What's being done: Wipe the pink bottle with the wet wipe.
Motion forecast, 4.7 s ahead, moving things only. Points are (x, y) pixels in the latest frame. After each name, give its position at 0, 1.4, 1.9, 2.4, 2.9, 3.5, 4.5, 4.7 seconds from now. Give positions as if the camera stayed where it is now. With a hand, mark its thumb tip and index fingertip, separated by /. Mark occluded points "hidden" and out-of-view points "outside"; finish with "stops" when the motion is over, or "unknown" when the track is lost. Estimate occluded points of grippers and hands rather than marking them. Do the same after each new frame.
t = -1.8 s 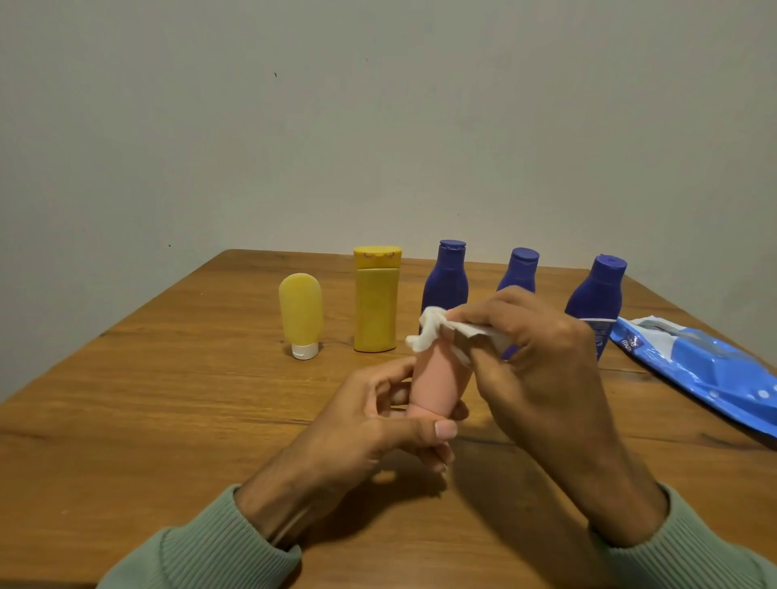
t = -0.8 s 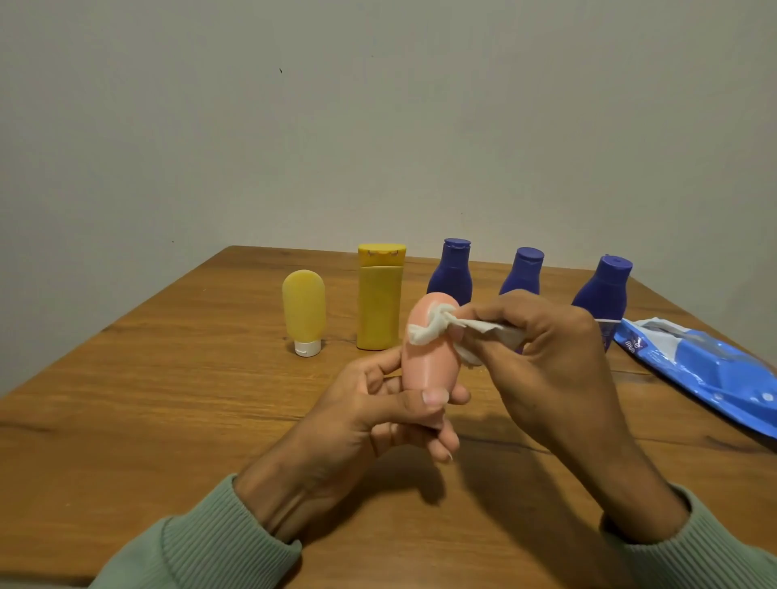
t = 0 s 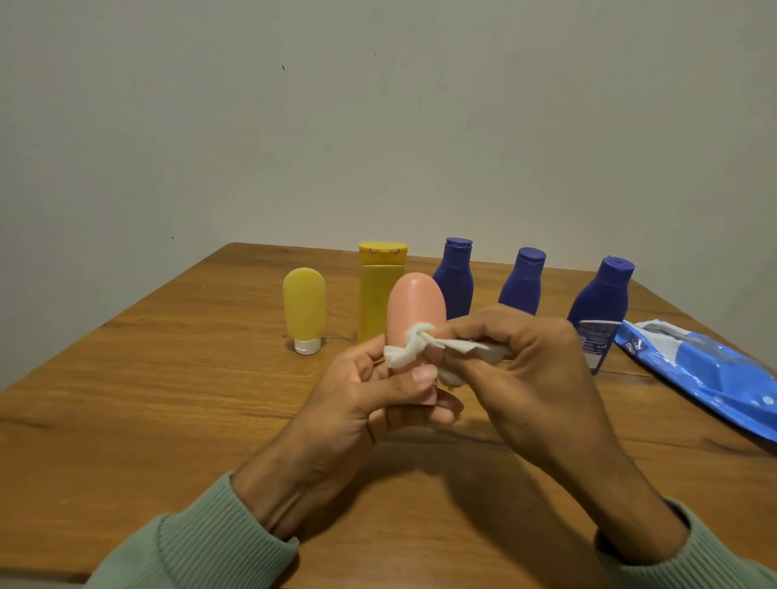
pink squeeze bottle: (415, 323) (435, 359) (433, 366) (441, 377) (439, 369) (440, 371) (434, 354) (429, 328)
white wet wipe: (425, 342) (431, 333) (444, 330) (446, 319) (428, 340) (429, 331) (449, 314) (418, 363)
left hand: (443, 375)/(450, 346) (460, 405)/(465, 361) (458, 412)/(463, 363) (461, 430)/(461, 372) (458, 410)/(463, 368) (466, 418)/(466, 376) (461, 406)/(469, 357) (455, 403)/(462, 364)
right hand: (433, 349)/(424, 325) (453, 340)/(435, 312) (465, 339)/(444, 310) (469, 329)/(453, 297) (449, 353)/(432, 326) (455, 341)/(439, 312) (466, 327)/(453, 299) (434, 367)/(415, 345)

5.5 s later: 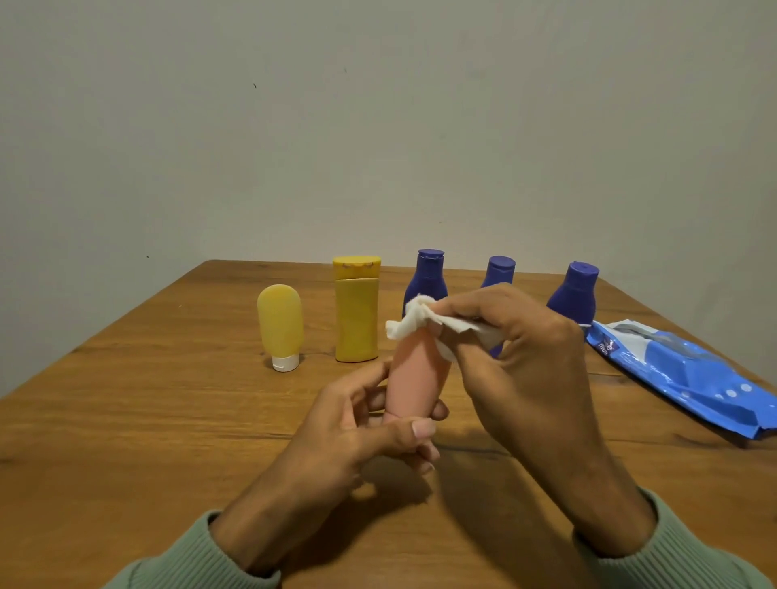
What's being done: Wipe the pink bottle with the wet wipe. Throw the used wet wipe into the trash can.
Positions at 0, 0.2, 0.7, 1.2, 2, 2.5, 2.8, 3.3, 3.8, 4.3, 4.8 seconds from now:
pink squeeze bottle: (416, 374) (406, 362) (371, 344) (362, 340) (341, 330) (278, 335) (204, 336) (216, 325) (214, 328) (220, 332) (220, 332)
white wet wipe: (425, 316) (427, 317) (411, 336) (362, 388) (388, 362) (342, 374) (263, 384) (243, 391) (207, 425) (96, 477) hidden
left hand: (434, 429)/(434, 373) (431, 409)/(436, 353) (394, 363)/(418, 348) (377, 334)/(409, 343) (359, 342)/(390, 333) (318, 384)/(299, 316) (242, 368)/(226, 328) (244, 360)/(232, 323) (232, 369)/(222, 319) (130, 319)/(114, 281) (283, 244)/(290, 218)
right hand: (447, 330)/(433, 299) (438, 328)/(428, 302) (417, 343)/(415, 330) (382, 397)/(371, 377) (400, 367)/(389, 344) (343, 386)/(338, 362) (265, 382)/(260, 371) (250, 383)/(239, 376) (214, 416)/(197, 408) (98, 478)/(82, 460) (263, 355)/(264, 331)

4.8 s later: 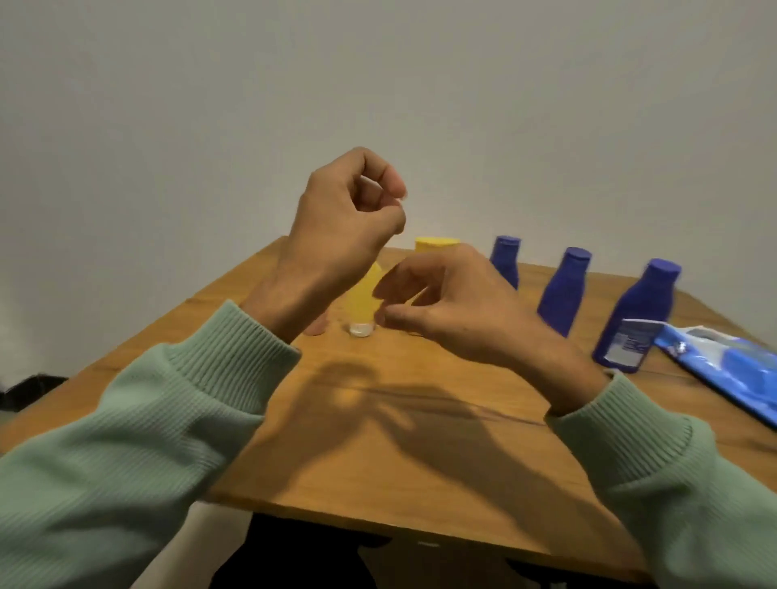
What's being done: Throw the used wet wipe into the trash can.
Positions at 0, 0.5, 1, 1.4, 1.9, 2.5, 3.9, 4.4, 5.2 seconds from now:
plain dark blue bottle: (562, 295) (562, 295) (562, 295) (562, 295) (562, 295) (562, 295) (562, 295) (557, 283) (528, 254)
dark blue bottle with white label: (636, 317) (636, 317) (636, 317) (639, 317) (617, 265) (587, 271) (582, 279) stops
left hand: (393, 217)/(402, 194) (627, 238)/(640, 202) (661, 295)/(648, 258) (672, 291)/(658, 262) (638, 239)/(631, 217) (601, 244)/(595, 227) (571, 238)/(579, 226) (566, 253)/(560, 250) (532, 230)/(525, 228)
right hand: (370, 309)/(369, 291) (703, 214)/(702, 197) (667, 312)/(670, 281) (666, 300)/(669, 281) (638, 247)/(637, 227) (605, 249)/(601, 231) (607, 258)/(588, 236) (569, 261)/(562, 250) (531, 238)/(529, 229)

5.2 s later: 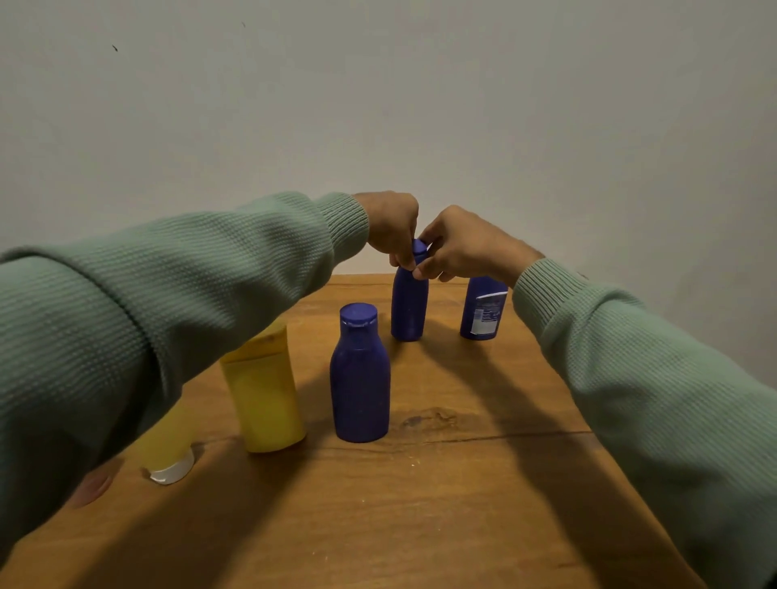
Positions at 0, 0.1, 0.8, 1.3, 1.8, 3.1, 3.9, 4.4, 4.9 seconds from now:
yellow flip-top bottle: (263, 389) (263, 389) (263, 389) (263, 389) (263, 389) (263, 389) (265, 388) (260, 331) (259, 303)
plain dark blue bottle: (361, 376) (361, 376) (361, 376) (361, 376) (354, 366) (336, 300) (293, 318) stops
plain dark blue bottle: (409, 299) (409, 299) (399, 320) stops
left hand: (414, 257)/(408, 252) (412, 259)/(406, 254) (406, 244)/(400, 228) (336, 285)/(365, 261) (364, 321)/(348, 311) (333, 264)/(329, 254) (228, 352)/(250, 315) (240, 286)/(245, 275) (248, 265)/(251, 253)
right hand: (414, 270)/(413, 254) (413, 271)/(412, 254) (419, 261)/(422, 226) (391, 313)/(376, 282) (361, 324)/(354, 305) (335, 267)/(338, 250) (276, 342)/(266, 310) (253, 283)/(256, 270) (261, 267)/(267, 254)

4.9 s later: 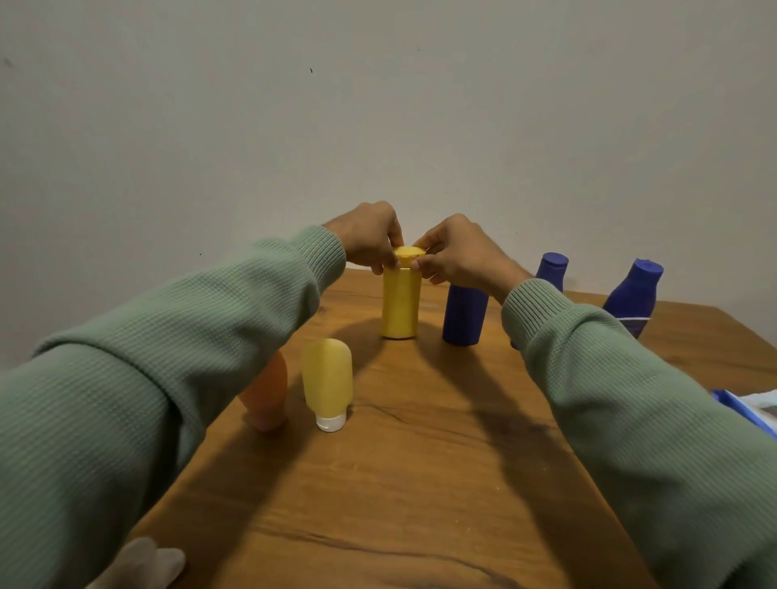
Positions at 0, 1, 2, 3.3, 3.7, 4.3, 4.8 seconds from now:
pink squeeze bottle: (266, 390) (266, 390) (266, 390) (266, 390) (266, 390) (260, 385) (247, 305)
yellow squeeze bottle with white cap: (328, 381) (328, 381) (320, 353) (311, 301) (290, 309) stops
left hand: (399, 259)/(400, 249) (372, 244)/(368, 223) (325, 321)/(319, 311) (320, 283)/(319, 264) (289, 262)/(292, 243) (247, 365)/(250, 351) (230, 285)/(237, 275)
right hand: (411, 262)/(413, 251) (416, 249)/(422, 230) (329, 328)/(328, 315) (319, 287)/(330, 270) (309, 271)/(310, 254) (268, 365)/(266, 348) (252, 286)/(252, 277)

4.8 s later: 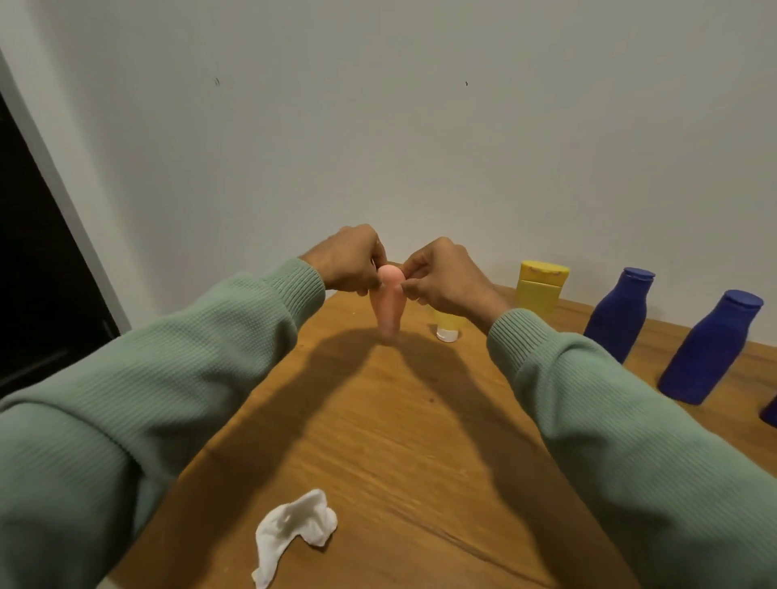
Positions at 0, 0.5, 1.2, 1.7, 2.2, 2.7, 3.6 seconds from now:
pink squeeze bottle: (388, 301) (379, 297) (378, 297) (372, 293) stops
white wet wipe: (294, 525) (294, 525) (294, 525) (294, 525) (300, 513) (278, 397) (117, 400)
left hand: (378, 280)/(383, 272) (375, 277)/(376, 267) (374, 279)/(372, 265) (336, 330)/(328, 325) (288, 536)/(296, 497) (275, 416)/(280, 395) (87, 406)/(93, 396)
right hand: (398, 284)/(397, 276) (388, 280)/(388, 274) (387, 284)/(394, 269) (344, 343)/(344, 327) (325, 529)/(311, 490) (285, 409)/(280, 395) (121, 393)/(120, 394)

